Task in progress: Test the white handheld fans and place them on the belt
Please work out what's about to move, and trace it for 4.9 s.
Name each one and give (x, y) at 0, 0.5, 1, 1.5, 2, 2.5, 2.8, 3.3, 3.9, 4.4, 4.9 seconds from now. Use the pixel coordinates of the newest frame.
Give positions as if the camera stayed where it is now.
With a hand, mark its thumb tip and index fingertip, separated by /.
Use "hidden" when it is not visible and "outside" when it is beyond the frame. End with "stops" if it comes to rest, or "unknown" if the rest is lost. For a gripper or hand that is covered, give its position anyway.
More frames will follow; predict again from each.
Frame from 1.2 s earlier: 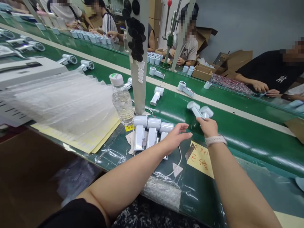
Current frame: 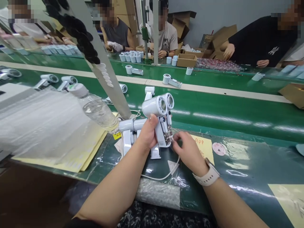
white handheld fan: (158, 118) (158, 114) (159, 114) (150, 115) (156, 117) hidden hidden hidden hidden hidden (202, 121)
white handheld fan: (168, 111) (167, 111) (165, 109) (162, 113) (166, 110) (210, 119) (209, 124) (200, 126) (195, 128) (199, 129) (204, 128)
white charging cable: (169, 175) (169, 178) (163, 186) (165, 179) (169, 177) (170, 170) stops
left hand: (153, 114)/(165, 116) (141, 108)/(158, 117) (142, 113)/(159, 122) (135, 108)/(155, 120) (141, 115)/(163, 121) (175, 126)/(177, 124) (179, 132)/(174, 119) (179, 134)/(177, 118) (177, 133)/(175, 119) (176, 127)/(172, 119) (178, 128)/(174, 121)
right hand: (172, 142)/(172, 142) (162, 144)/(164, 153) (166, 141)/(163, 152) (167, 138)/(167, 148) (172, 137)/(172, 149) (188, 133)/(186, 120) (189, 131)/(187, 123) (185, 135)/(188, 123) (182, 139)/(184, 126) (183, 134)/(183, 127) (186, 133)/(185, 126)

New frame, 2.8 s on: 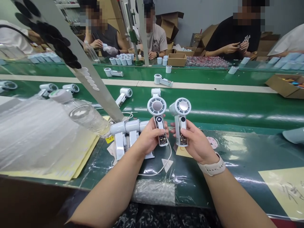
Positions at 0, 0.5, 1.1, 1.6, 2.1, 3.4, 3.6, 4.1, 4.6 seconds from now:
white handheld fan: (158, 118) (159, 118) (157, 118) (157, 118) (159, 119) (162, 119) (163, 120) (164, 119) (156, 117)
white handheld fan: (181, 118) (180, 122) (175, 125) (176, 126) (179, 125) (183, 124) (183, 125) (184, 123) (175, 125)
left hand: (168, 130)/(164, 118) (167, 132)/(166, 117) (166, 131)/(164, 118) (164, 125)/(162, 118) (166, 126)/(164, 120) (171, 132)/(165, 123) (164, 121)/(161, 122) (165, 123)/(164, 119) (154, 115)/(163, 126)
right hand: (178, 128)/(177, 120) (174, 133)/(178, 120) (172, 136)/(174, 124) (173, 132)/(173, 125) (175, 130)/(175, 124) (185, 120)/(179, 127) (187, 119)/(175, 124) (188, 120)/(180, 121) (182, 127)/(176, 120)

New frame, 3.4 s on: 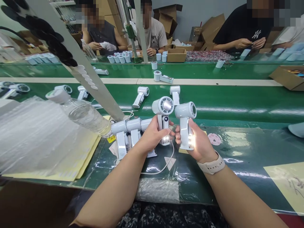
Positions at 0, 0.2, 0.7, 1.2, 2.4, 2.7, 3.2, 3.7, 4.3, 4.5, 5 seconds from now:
white handheld fan: (163, 117) (165, 118) (166, 116) (158, 115) (156, 115) (158, 116) (163, 116) (168, 118) (170, 119) (171, 120) (169, 135)
white handheld fan: (186, 122) (186, 122) (186, 120) (177, 122) (182, 119) (180, 120) (187, 126) (192, 126) (191, 121) (193, 122) (199, 135)
left hand: (173, 130)/(167, 121) (166, 119)/(163, 119) (167, 121)/(166, 116) (155, 113)/(166, 123) (153, 110)/(165, 121) (152, 110)/(166, 122) (161, 120)/(163, 117) (168, 124)/(168, 116) (167, 124)/(166, 113) (170, 125)/(169, 115) (174, 134)/(173, 124)
right hand: (188, 118)/(182, 125) (190, 116)/(178, 122) (190, 117)/(183, 118) (185, 125)/(179, 117) (186, 123)/(181, 116) (184, 126)/(181, 113) (188, 121)/(178, 122) (197, 121)/(187, 124) (195, 117)/(188, 111) (197, 120)/(192, 109) (181, 144)/(187, 115)

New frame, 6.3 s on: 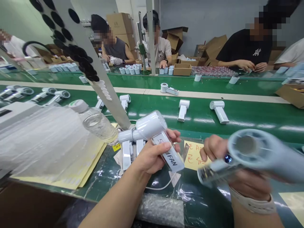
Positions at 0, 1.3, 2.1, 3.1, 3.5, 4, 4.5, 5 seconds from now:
white handheld fan: (158, 136) (172, 139) (172, 133) (289, 150) stops
white handheld fan: (247, 157) (193, 141) (195, 135) outside stops
white handheld fan: (219, 111) (219, 111) (219, 111) (237, 108) (199, 107) (168, 135) (156, 125) (156, 127)
white handheld fan: (183, 110) (183, 110) (183, 110) (183, 110) (185, 107) hidden (140, 132) (143, 131)
white charging cable: (168, 184) (168, 184) (168, 184) (168, 184) (168, 184) (168, 184) (172, 187) (170, 192)
left hand: (177, 142)/(174, 136) (173, 128)/(178, 133) (174, 137)/(182, 128) (175, 134)/(172, 125) (178, 136)/(177, 130) (162, 128)/(168, 127) (137, 122)/(158, 124) (132, 121)/(155, 130)
right hand: (216, 159)/(209, 150) (197, 133)/(188, 129) (173, 154)/(191, 120) (231, 117)/(231, 115) (190, 119)/(193, 118) (179, 143)/(177, 154) (170, 152)/(168, 150) (161, 157)/(165, 165)

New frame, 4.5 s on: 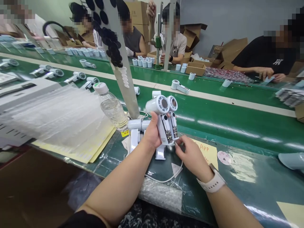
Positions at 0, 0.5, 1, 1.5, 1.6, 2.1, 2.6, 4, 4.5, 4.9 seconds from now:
white handheld fan: (172, 115) (171, 115) (170, 115) (170, 113) (171, 113) (172, 115) (193, 116) (196, 125) stops
white handheld fan: (161, 117) (164, 118) (163, 117) (164, 117) (165, 117) (171, 117) hidden hidden hidden hidden
white charging cable: (173, 176) (173, 178) (172, 184) (174, 178) (174, 178) (175, 177) (173, 169) stops
left hand: (152, 110)/(169, 117) (147, 109)/(165, 121) (146, 109)/(164, 121) (145, 110)/(164, 122) (146, 110)/(165, 122) (150, 111)/(168, 118) (181, 129)/(183, 125) (183, 133)/(182, 121) (185, 132)/(182, 123) (187, 132)/(181, 124)
right hand: (174, 145)/(173, 143) (169, 146)/(171, 155) (172, 145)/(171, 155) (174, 140)/(175, 152) (175, 139)/(176, 151) (177, 138)/(178, 149) (190, 134)/(186, 126) (189, 134)/(191, 127) (192, 131)/(191, 129) (193, 129)/(193, 128)

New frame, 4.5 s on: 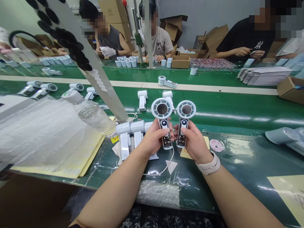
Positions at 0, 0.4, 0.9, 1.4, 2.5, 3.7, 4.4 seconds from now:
white handheld fan: (184, 121) (186, 120) (203, 118) (199, 116) (189, 127) (191, 125) (197, 147)
white handheld fan: (164, 120) (165, 121) (149, 121) (169, 124) (163, 123) (173, 123) (143, 129)
left hand: (171, 130)/(168, 121) (174, 129)/(169, 121) (171, 126)/(166, 122) (174, 125)/(167, 124) (165, 119)/(170, 123) (173, 124)/(168, 123) (162, 134)/(165, 125)
right hand: (180, 127)/(180, 125) (181, 125)/(181, 123) (186, 126)/(191, 121) (194, 117)/(193, 118) (191, 122)/(185, 128) (193, 123)/(189, 117) (193, 142)/(197, 129)

